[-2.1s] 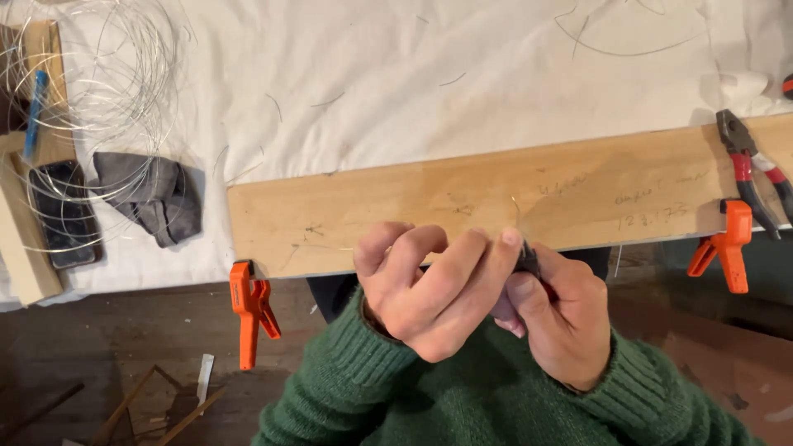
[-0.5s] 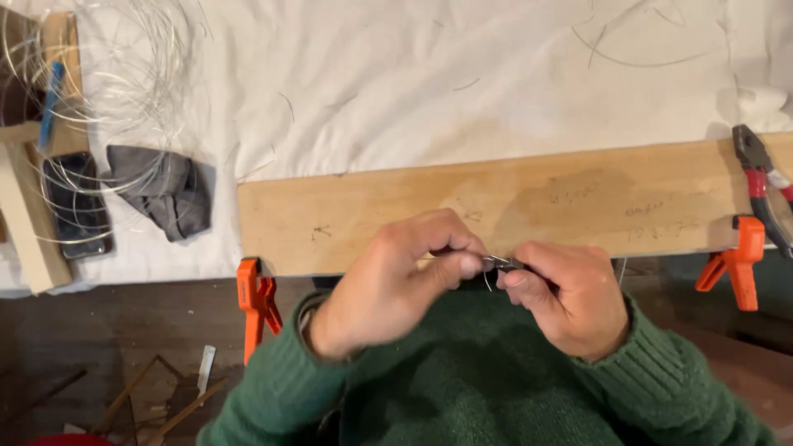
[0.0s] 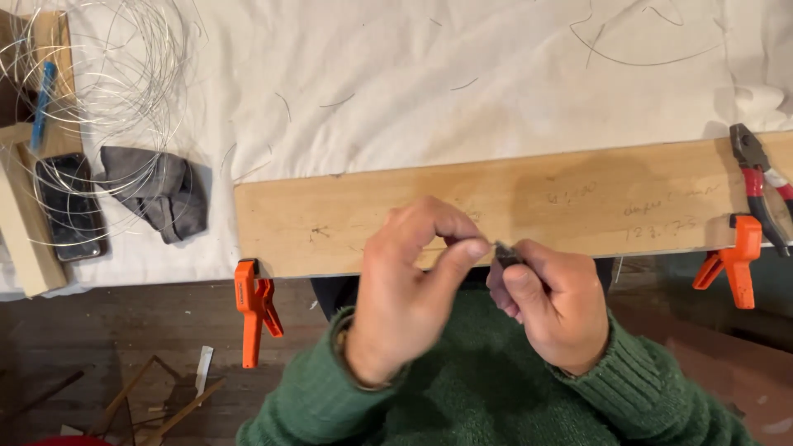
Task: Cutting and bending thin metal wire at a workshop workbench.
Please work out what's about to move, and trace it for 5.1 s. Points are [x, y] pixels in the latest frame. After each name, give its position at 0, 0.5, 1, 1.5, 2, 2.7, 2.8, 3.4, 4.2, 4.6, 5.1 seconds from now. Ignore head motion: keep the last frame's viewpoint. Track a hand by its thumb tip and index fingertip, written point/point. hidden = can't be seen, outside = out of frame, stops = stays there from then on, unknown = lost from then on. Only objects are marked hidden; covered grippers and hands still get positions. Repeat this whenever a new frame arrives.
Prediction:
small red-handled pliers: [511, 259] [521, 269] [525, 273] [522, 264] [519, 271] [516, 281] [516, 277] [522, 269] [574, 250] [549, 251] [535, 265]
short piece of thin silver wire: [471, 247] [472, 258] [483, 263] [484, 249] [477, 257] [461, 262] [461, 259] [461, 248] [447, 253] stops
left hand: [482, 254]/[475, 252] [485, 269]/[492, 265] [493, 262]/[487, 251] [466, 263]/[477, 237] [483, 269]/[482, 253] [485, 275]/[487, 259] [492, 280]/[487, 270] [492, 254]/[494, 231] [480, 265]/[484, 226] [494, 275]/[495, 237] [495, 272]/[493, 239]
right hand: [505, 274]/[497, 287] [516, 276]/[518, 287] [528, 275]/[491, 271] [537, 267]/[502, 301] [517, 279]/[512, 294] [521, 284]/[506, 299] [516, 289]/[505, 302] [529, 274]/[508, 299] [559, 260]/[544, 249] [531, 270]/[517, 268] [522, 275]/[508, 266]

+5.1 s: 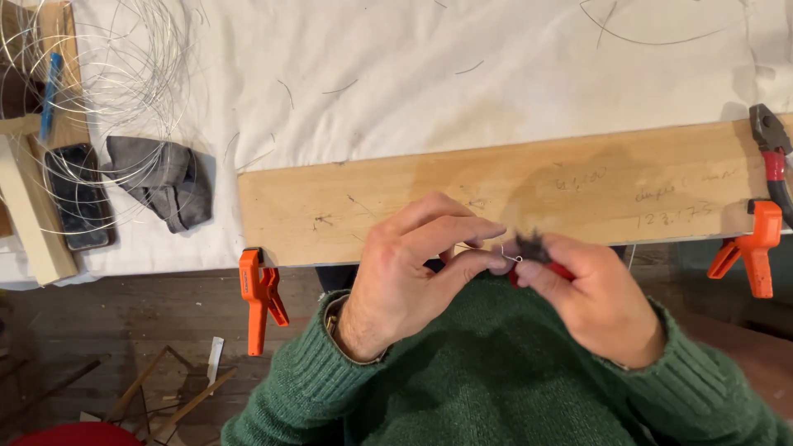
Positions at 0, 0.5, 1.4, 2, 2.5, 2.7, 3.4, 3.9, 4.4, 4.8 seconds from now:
small red-handled pliers: [539, 254] [532, 267] [546, 257] [524, 261] outside outside [634, 181] [635, 176] [633, 165] [533, 306]
short piece of thin silver wire: [452, 245] [464, 252] [450, 273] [450, 263] outside outside hidden hidden hidden hidden
curved piece of thin silver wire: [647, 43] [647, 43] [647, 43] [647, 43] [647, 43] [647, 43] [647, 43] outside [478, 168] [377, 265]
left hand: [496, 262]/[495, 227] [498, 268]/[502, 234] [486, 281]/[479, 272] [472, 286]/[486, 270] [373, 88]/[351, 49] [376, 78]/[352, 43] [535, 41]/[519, 39] outside [439, 245]/[452, 240] [517, 329]/[498, 332]
right hand: [526, 265]/[511, 255] [506, 279]/[505, 260] [531, 279]/[522, 266] [500, 266]/[497, 266] outside outside [618, 176]/[612, 167] [618, 172]/[619, 167] [627, 169]/[602, 161] [514, 313]/[501, 288]

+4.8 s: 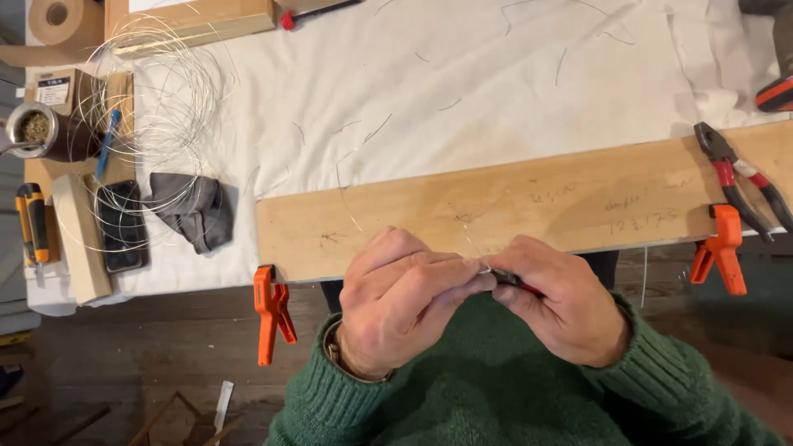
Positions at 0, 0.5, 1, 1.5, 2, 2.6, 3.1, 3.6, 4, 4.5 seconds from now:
small red-handled pliers: [511, 280] [518, 281] [519, 273] [522, 264] [536, 257] [627, 151] [533, 245] [533, 239] [532, 245] [516, 255]
curved piece of thin silver wire: [378, 239] [419, 250] [469, 261] [482, 257] [489, 236] [590, 105] [512, 266] [499, 218] [485, 242] [478, 252]
left hand: [485, 273]/[466, 263] [493, 284]/[476, 270] [496, 268]/[503, 229] [491, 261]/[496, 228] [499, 239]/[498, 217] [384, 357]/[388, 350] [483, 255]/[498, 215] [505, 222]/[494, 213] [481, 233]/[477, 214] [478, 252]/[476, 239]
right hand: [495, 288]/[482, 264] [494, 293]/[489, 268] [500, 284]/[500, 263] [509, 274]/[516, 256] [515, 259]/[522, 247] [605, 150]/[602, 169] [520, 255]/[518, 272] [525, 247]/[514, 260] [510, 250]/[527, 243] [500, 259]/[509, 254]

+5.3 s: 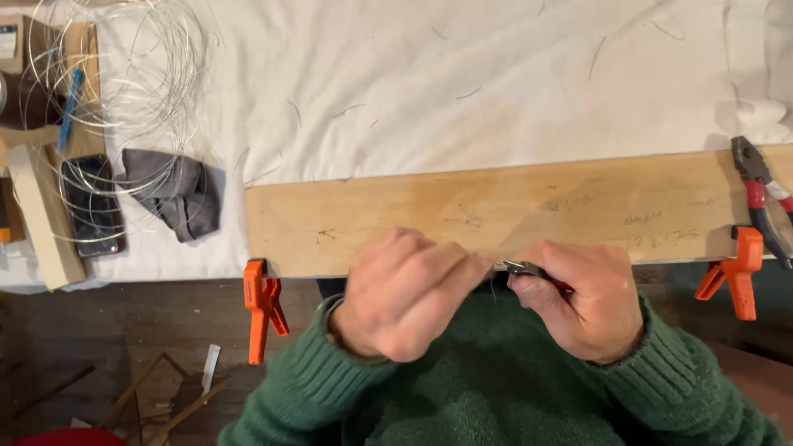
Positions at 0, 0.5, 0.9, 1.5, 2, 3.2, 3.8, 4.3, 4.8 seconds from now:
small red-handled pliers: [533, 271] [521, 271] [522, 270] [516, 274] [532, 275] [517, 267] [553, 219] [522, 299] [566, 257]
curved piece of thin silver wire: [483, 265] [487, 261] [468, 259] [468, 260] [479, 257] [477, 260] [520, 168] [441, 239] [404, 208]
left hand: [458, 261]/[472, 249] [476, 269]/[486, 246] [469, 270]/[469, 273] [472, 256]/[473, 264] [486, 254]/[496, 212] [494, 281]/[502, 248] [460, 257]/[459, 221] [382, 190]/[421, 185] [393, 212]/[393, 206]
right hand: [512, 277]/[521, 277] [524, 279]/[499, 294] [502, 281]/[520, 282] [500, 280]/[512, 283] [521, 283]/[520, 295] [515, 283]/[503, 241] [538, 238]/[523, 244] [508, 301]/[510, 289] [563, 268]/[549, 275]

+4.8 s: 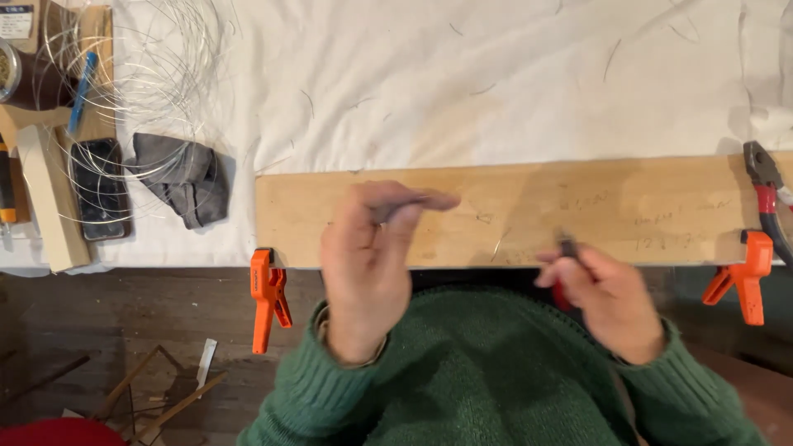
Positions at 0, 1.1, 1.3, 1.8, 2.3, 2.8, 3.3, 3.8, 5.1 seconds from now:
small red-handled pliers: [569, 258] [525, 278] [525, 278] [537, 277] [546, 268] [562, 253] [624, 144] [546, 247] [545, 263]
curved piece of thin silver wire: [415, 202] [420, 251] [418, 253] [459, 259] [485, 257] [504, 229] [546, 85] [522, 265] [522, 226]
left hand: [403, 206]/[404, 200] [481, 267]/[487, 253] [490, 262]/[490, 257] [497, 268]/[498, 236] [487, 285]/[509, 247] [494, 242]/[506, 222] [407, 353]/[404, 348] [487, 261]/[493, 214] [548, 279]/[529, 225]
right hand: [565, 268]/[551, 275] [497, 287]/[499, 262] [499, 285]/[500, 259] [520, 277]/[517, 260] [521, 266]/[528, 253] [542, 245]/[550, 242] [596, 139]/[590, 160] [527, 258]/[526, 259] [540, 272]/[517, 282]

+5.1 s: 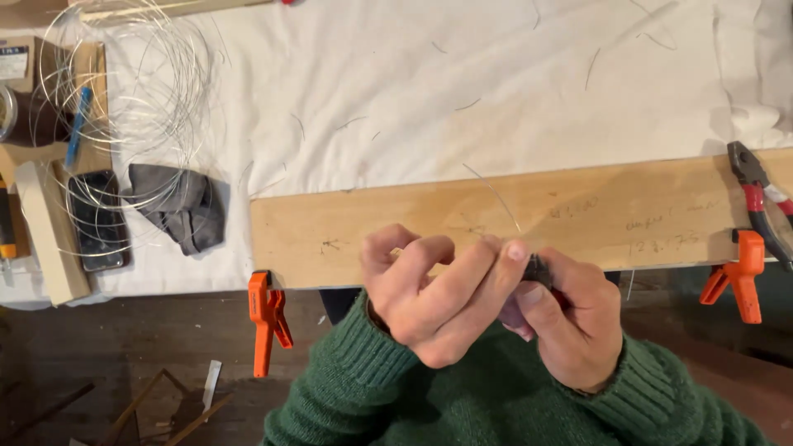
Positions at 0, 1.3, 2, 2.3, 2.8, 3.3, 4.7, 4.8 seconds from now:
small red-handled pliers: [537, 270] [514, 272] [504, 275] [508, 268] [502, 272] [507, 281] [513, 298] [513, 293]
curved piece of thin silver wire: [511, 235] [477, 268] [463, 263] [467, 262] [453, 271] [462, 273] [451, 280] [453, 282]
left hand: [537, 288]/[514, 236] [462, 267]/[470, 251] [459, 276]/[456, 258] [469, 278]/[470, 245] [457, 268]/[453, 250] [465, 281]/[465, 263] [478, 299]/[491, 251] [483, 299]/[496, 250]
right hand: [532, 280]/[511, 289] [504, 274]/[516, 270] [509, 283]/[489, 295] [504, 272]/[504, 280] [488, 282]/[498, 278] [498, 287]/[505, 292] [497, 309]/[484, 288] [492, 302]/[483, 278]

